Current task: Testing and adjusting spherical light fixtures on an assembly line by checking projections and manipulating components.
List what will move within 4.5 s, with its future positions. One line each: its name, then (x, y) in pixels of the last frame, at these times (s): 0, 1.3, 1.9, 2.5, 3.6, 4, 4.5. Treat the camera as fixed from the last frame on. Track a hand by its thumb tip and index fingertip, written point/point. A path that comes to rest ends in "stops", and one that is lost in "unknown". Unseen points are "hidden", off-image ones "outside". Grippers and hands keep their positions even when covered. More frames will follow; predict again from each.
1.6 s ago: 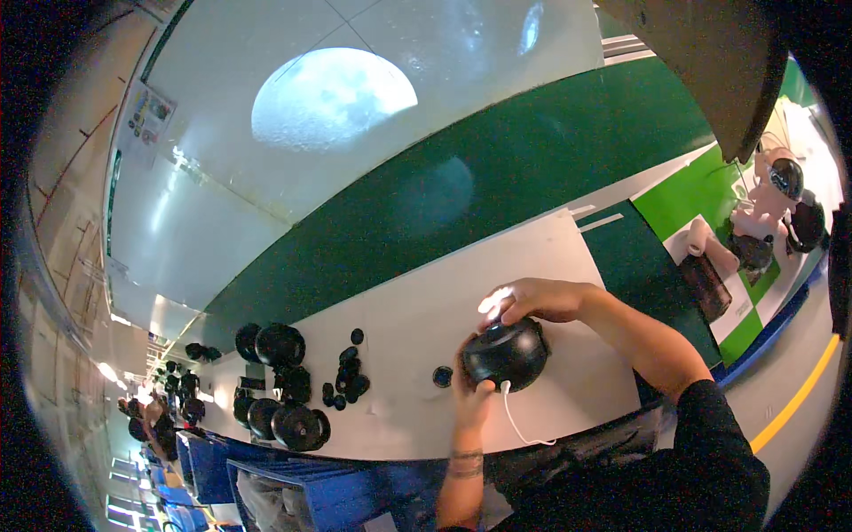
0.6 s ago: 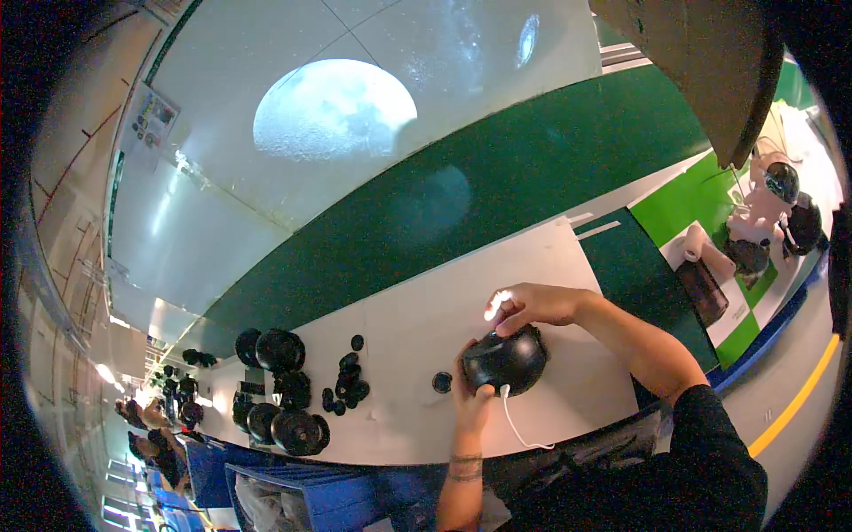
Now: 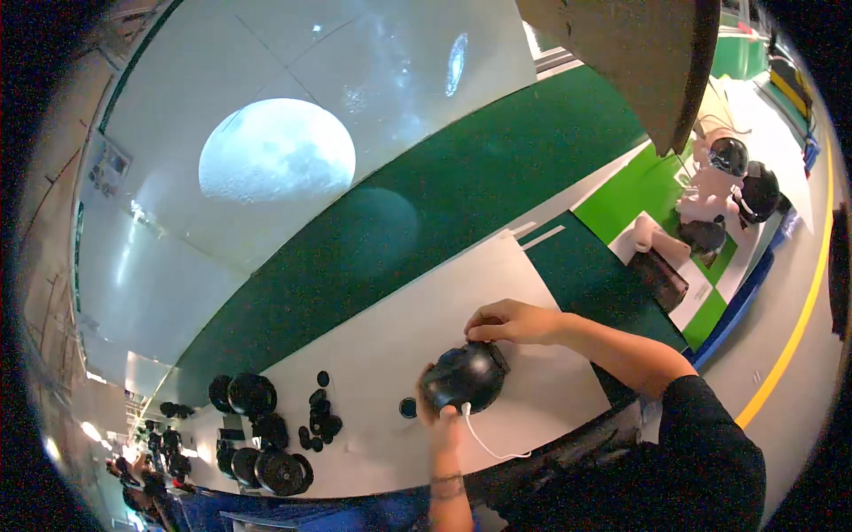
black spherical projector: (465, 378) (467, 372) (474, 364) (458, 361) (446, 326) (353, 261) (282, 327)
white power cable: (486, 447) (486, 447) (486, 447) (497, 425) (489, 396) (497, 417) (511, 427)
left hand: (449, 410)/(431, 367) (478, 409)/(431, 355) (440, 361)/(437, 347) (493, 387)/(434, 342) (488, 349)/(421, 309) (374, 276)/(325, 258) (281, 462)/(251, 469)
right hand: (470, 333)/(469, 337) (497, 363)/(470, 331) (480, 332)/(474, 324) (507, 374)/(498, 359) (494, 366)/(491, 356) (496, 391)/(485, 389) (494, 380)/(482, 381)

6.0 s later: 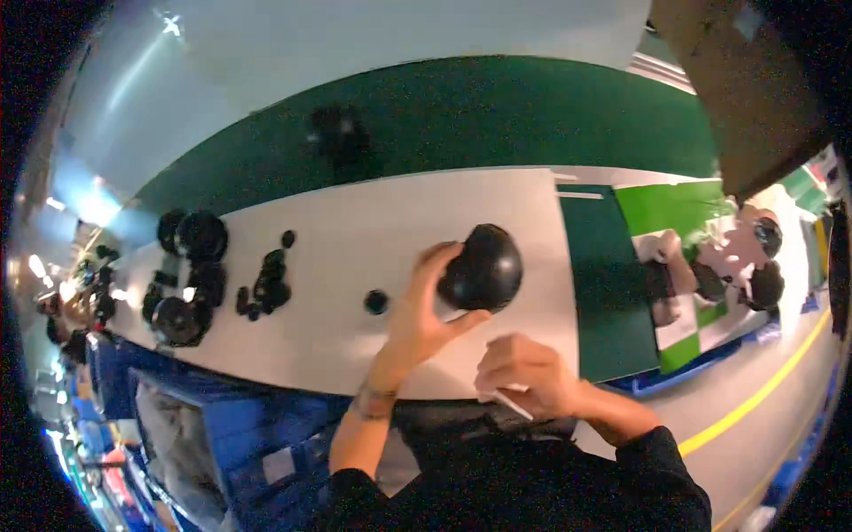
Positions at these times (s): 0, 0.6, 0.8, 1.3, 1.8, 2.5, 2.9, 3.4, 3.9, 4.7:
black spherical projector: (481, 270) (472, 279) (475, 278) (466, 279) (479, 275) (477, 284) (480, 280) (471, 281) (476, 281) (464, 291)
white power cable: (513, 404) (545, 328) (555, 322) (535, 332) (454, 334) stops
left hand: (485, 322)/(459, 248) (473, 314)/(465, 246) (479, 312)/(473, 243) (471, 314)/(465, 245) (383, 326)/(378, 294) (467, 298)/(427, 257) (463, 287)/(441, 259) (436, 279)/(430, 254) (438, 281)/(435, 259) (427, 289)/(425, 272)
right hand: (491, 389)/(489, 378) (515, 289)/(509, 277) (520, 286)/(513, 275) (511, 285)/(499, 271) (503, 317)/(505, 224) (483, 326)/(499, 249) (492, 227)/(479, 233) (476, 236)/(463, 244) (471, 240)/(461, 240) (479, 253)/(460, 235)

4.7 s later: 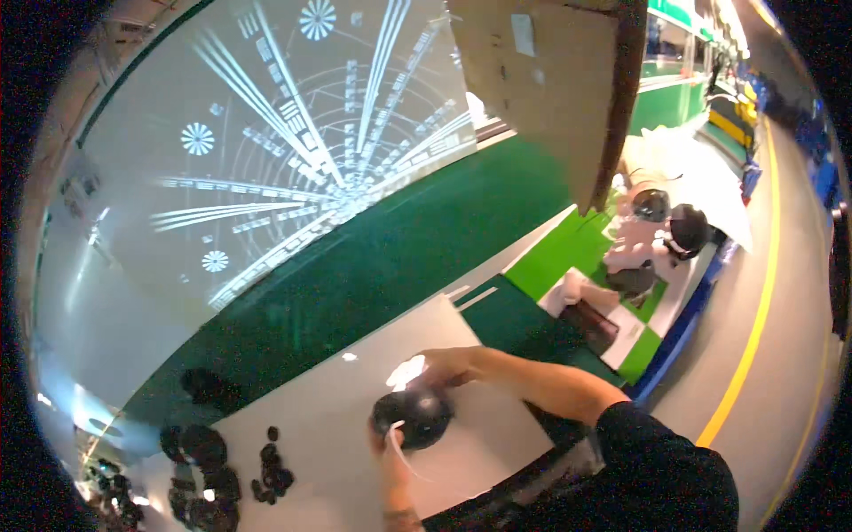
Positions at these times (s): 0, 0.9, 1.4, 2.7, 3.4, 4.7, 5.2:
black spherical projector: (411, 416) (418, 389) (424, 383) (424, 397) (431, 395) (423, 400) (426, 401)
left hand: (400, 422)/(394, 409) (417, 401)/(394, 378) (425, 398)/(399, 376) (411, 407)/(395, 393) (423, 408)/(401, 391) (404, 422)/(382, 384) (381, 418)/(364, 389)
right hand: (414, 383)/(398, 374) (415, 370)/(410, 363) (416, 361)/(407, 358) (416, 367)/(408, 368) (426, 365)/(416, 360) (448, 383)/(433, 346) (451, 366)/(437, 337)

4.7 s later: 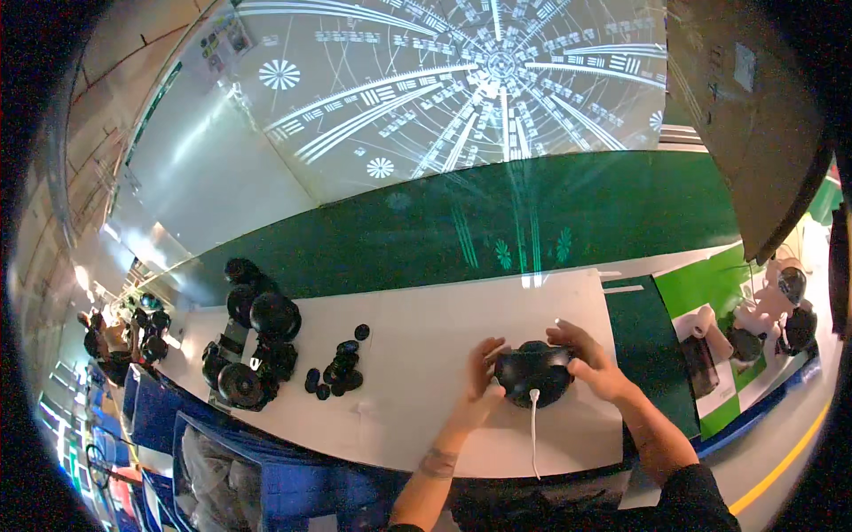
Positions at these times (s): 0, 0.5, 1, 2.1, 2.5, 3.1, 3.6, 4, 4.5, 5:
black spherical projector: (534, 374) (536, 375) (536, 375) (531, 399) (533, 399) (532, 386) (534, 372) (540, 368) (535, 370) (515, 376)
white slide tray with test disc: hidden hidden hidden hidden hidden hidden hidden (484, 395) (468, 397) (422, 409)
left hand: (507, 389)/(494, 340) (486, 376)/(475, 338) (491, 377)/(478, 338) (516, 447)/(519, 361) (511, 446)/(520, 360) (523, 433)/(508, 352) (505, 402)/(485, 359) (526, 405)/(502, 363) (475, 389)/(482, 380) (319, 373)/(310, 367)
right hand: (569, 366)/(561, 322) (583, 351)/(571, 315) (582, 352)/(570, 316) (566, 440)/(549, 347) (565, 438)/(548, 358) (566, 427)/(554, 348) (549, 410)/(537, 404) (548, 402)/(548, 399) (547, 400)/(546, 397) (540, 357)/(535, 343)

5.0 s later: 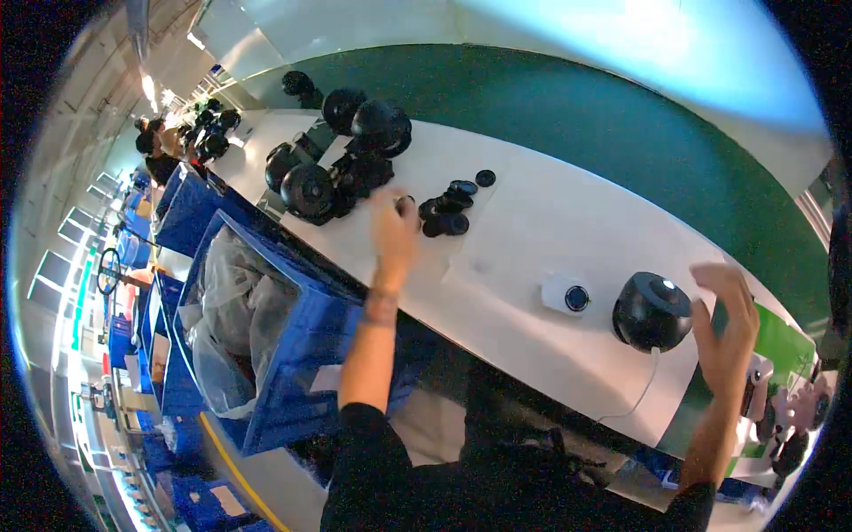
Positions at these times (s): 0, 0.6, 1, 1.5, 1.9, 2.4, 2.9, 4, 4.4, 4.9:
black slide tray: hidden (373, 170) (371, 172) (499, 291) (541, 330) (542, 332) (547, 341) (546, 349) (539, 338) (586, 316)
small black slide disc: (457, 225) (457, 222) (480, 219) (528, 275) (546, 320) (547, 320) (548, 332) (551, 337) (544, 326) (602, 311)
left hand: (411, 202)/(403, 192) (388, 181)/(370, 171) (386, 184)/(350, 161) (518, 301)/(495, 265) (542, 342)/(543, 295) (532, 347)/(548, 298) (530, 339)/(558, 304) (535, 346)/(555, 318) (534, 324)/(543, 309) (597, 296)/(603, 298)
right hand: (690, 300)/(695, 283) (465, 238)/(469, 211) (485, 230)/(485, 204) (541, 295)/(533, 255) (550, 344)/(552, 302) (555, 344)/(562, 305) (556, 356)/(546, 316) (559, 364)/(573, 322) (608, 350)/(632, 308) (652, 359)/(685, 288)

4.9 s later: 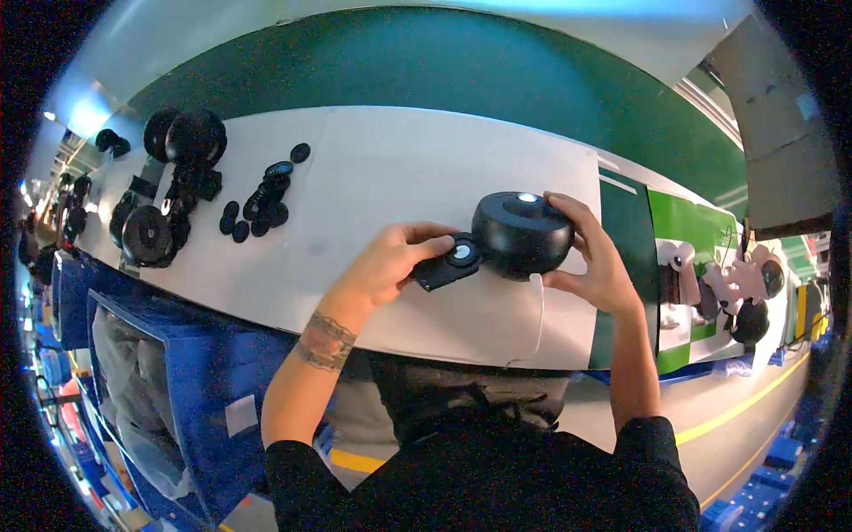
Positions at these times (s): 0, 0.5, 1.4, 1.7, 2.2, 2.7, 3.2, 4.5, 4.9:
black spherical projector: (523, 234) (524, 239) (504, 242) (498, 238) stops
left hand: (449, 238)/(460, 237) (457, 229)/(456, 236) (495, 262)/(464, 202) (480, 233)/(466, 199) (466, 230)/(456, 200) (480, 232)/(466, 200) stops
right hand: (538, 286)/(554, 198) (538, 292)/(551, 205) (530, 241)/(531, 194) (509, 202)/(489, 189) (509, 203)/(491, 195) (510, 199)/(492, 196) (511, 207)/(494, 189) stops

